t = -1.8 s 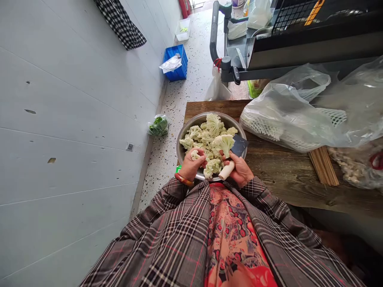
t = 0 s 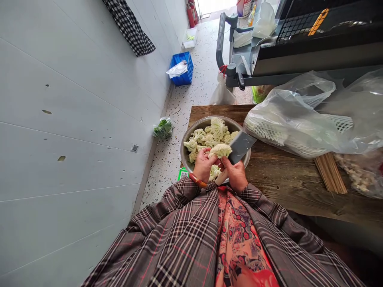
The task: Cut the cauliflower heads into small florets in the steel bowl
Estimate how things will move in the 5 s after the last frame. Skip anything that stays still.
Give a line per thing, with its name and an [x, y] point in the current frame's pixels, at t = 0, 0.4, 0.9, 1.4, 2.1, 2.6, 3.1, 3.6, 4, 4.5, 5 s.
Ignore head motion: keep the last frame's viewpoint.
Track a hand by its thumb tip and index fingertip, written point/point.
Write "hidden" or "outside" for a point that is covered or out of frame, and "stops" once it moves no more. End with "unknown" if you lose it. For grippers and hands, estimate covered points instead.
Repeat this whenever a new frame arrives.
cleaver with wooden handle: [238, 149] [234, 152] [234, 151] [237, 146] [235, 147] [234, 145] [230, 143] [227, 144] [202, 150] [184, 159] [193, 148]
large cauliflower piece: [220, 151] [219, 150] [222, 149] [216, 150] [219, 150] [216, 149] [213, 149] [201, 155] [194, 154] [178, 154] [178, 151]
left hand: [219, 155]/[211, 150] [217, 155]/[211, 145] [212, 152]/[211, 154] [216, 153]/[214, 154] [221, 155]/[219, 159] [217, 152]/[215, 158] [214, 157]/[212, 157] [199, 151]/[196, 152] [199, 149]/[198, 154] [184, 152]/[186, 154] [182, 151]/[181, 156]
right hand: [222, 157]/[222, 160] [224, 153]/[224, 155] [227, 151]/[223, 155] [218, 158]/[222, 153] [223, 155]/[221, 157] [221, 155]/[221, 154] [218, 152]/[221, 151] [227, 150]/[225, 148] [204, 160]/[199, 152] [187, 164]/[183, 151] [186, 155]/[188, 159]

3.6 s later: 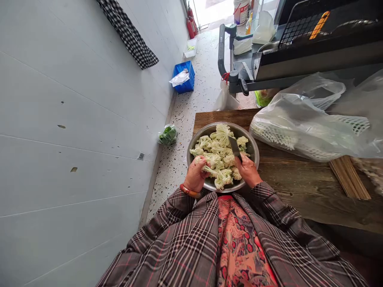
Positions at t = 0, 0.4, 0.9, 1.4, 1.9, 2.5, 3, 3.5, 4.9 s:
cleaver with wooden handle: [236, 150] [212, 159] [193, 168] [201, 156] [225, 153] [215, 176] [225, 168] [233, 160] [215, 172]
large cauliflower piece: [211, 163] [203, 163] [187, 162] [187, 160] [189, 159] [204, 176] [208, 180] [206, 169] hidden
left hand: [208, 159]/[205, 161] [207, 157]/[206, 162] [193, 161]/[194, 162] [190, 160]/[189, 164] [196, 157]/[194, 158] [213, 179]/[211, 177] [217, 184]/[212, 180] [203, 174]/[203, 170] unknown
right hand: [236, 157]/[234, 154] [214, 169]/[208, 161] [196, 172]/[192, 160] [194, 163]/[197, 167] [216, 162]/[215, 163] [216, 182]/[211, 177] unknown

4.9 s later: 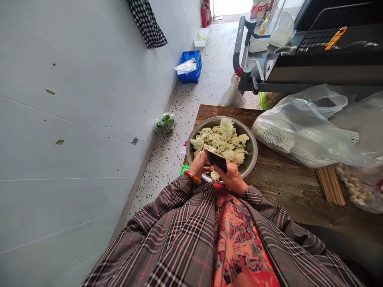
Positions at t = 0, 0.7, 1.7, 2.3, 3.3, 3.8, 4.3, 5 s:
cleaver with wooden handle: [217, 161] [233, 151] [218, 164] [220, 163] [230, 153] [233, 155] [227, 162] [222, 160]
cauliflower floret: hidden [209, 161] [213, 166] [216, 167] [214, 161] [214, 160] [211, 159] [212, 162]
right hand: [217, 168]/[213, 167] [227, 157]/[222, 157] [224, 168]/[220, 164] [224, 168]/[221, 166] [229, 160]/[229, 164] [229, 164]/[226, 166] [227, 169]/[221, 168] [222, 170]/[220, 172]

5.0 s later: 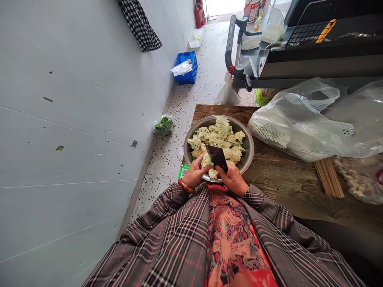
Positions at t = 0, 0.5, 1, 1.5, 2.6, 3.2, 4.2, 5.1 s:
cleaver with wooden handle: [217, 158] [214, 167] [230, 152] [217, 157] [209, 165] [209, 161] [229, 150] [226, 152]
cauliflower floret: [207, 161] [209, 160] [207, 162] [203, 157] [201, 167] [201, 162] stops
left hand: [212, 167]/[211, 152] [214, 167]/[211, 155] [214, 166]/[210, 156] [208, 163]/[208, 155] [211, 169]/[209, 161] [213, 164]/[210, 159] [201, 163]/[203, 156] [202, 164]/[204, 156]
right hand: [217, 167]/[216, 170] [216, 171]/[210, 165] [226, 161]/[226, 166] [218, 166]/[212, 161] [211, 171]/[207, 169] [212, 167]/[209, 169] [224, 158]/[224, 161] [224, 160]/[225, 164]

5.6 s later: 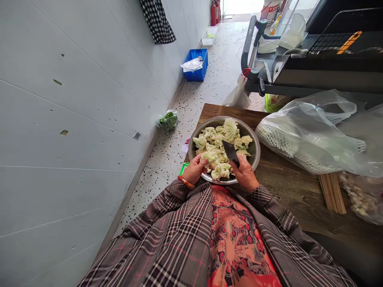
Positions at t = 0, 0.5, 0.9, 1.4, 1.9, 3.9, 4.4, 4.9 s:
cleaver with wooden handle: [231, 154] [225, 159] [221, 160] [218, 164] [218, 160] [239, 148] [248, 152] [248, 158]
cauliflower floret: [209, 159] [210, 159] [209, 161] [210, 164] [209, 165] [187, 158] hidden hidden
left hand: [209, 159]/[210, 155] [209, 158]/[212, 159] [212, 162]/[215, 157] [214, 166]/[216, 162] [217, 170]/[215, 162] [192, 158]/[188, 156] [207, 162]/[208, 156] [210, 151]/[213, 147]
right hand: [231, 162]/[228, 156] [224, 168]/[221, 169] [222, 169]/[216, 169] [219, 170]/[216, 165] [219, 170]/[218, 169] [232, 153]/[232, 151] [240, 155]/[241, 153] [240, 160]/[240, 160]

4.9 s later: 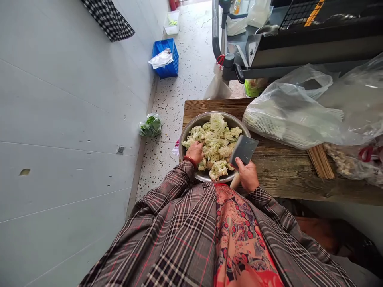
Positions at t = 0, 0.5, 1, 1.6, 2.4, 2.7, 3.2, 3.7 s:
cleaver with wooden handle: [243, 153] [237, 150] [232, 153] [229, 160] [226, 174] [238, 170] [223, 160] [235, 157]
small cauliflower floret: hidden [199, 155] [204, 164] [208, 169] [213, 176] [212, 175] hidden hidden
left hand: [203, 153]/[205, 148] [198, 155]/[200, 151] [205, 166]/[203, 166] [208, 173]/[204, 165] [212, 178]/[216, 179] [208, 179]/[214, 176] [191, 158]/[193, 150] [188, 149]/[187, 149]
right hand: [236, 158]/[235, 157] [232, 156]/[231, 155] [228, 163]/[225, 162] [226, 171]/[222, 168] [227, 185]/[226, 186] [237, 182]/[237, 183] [222, 169]/[220, 168] [231, 166]/[229, 164]

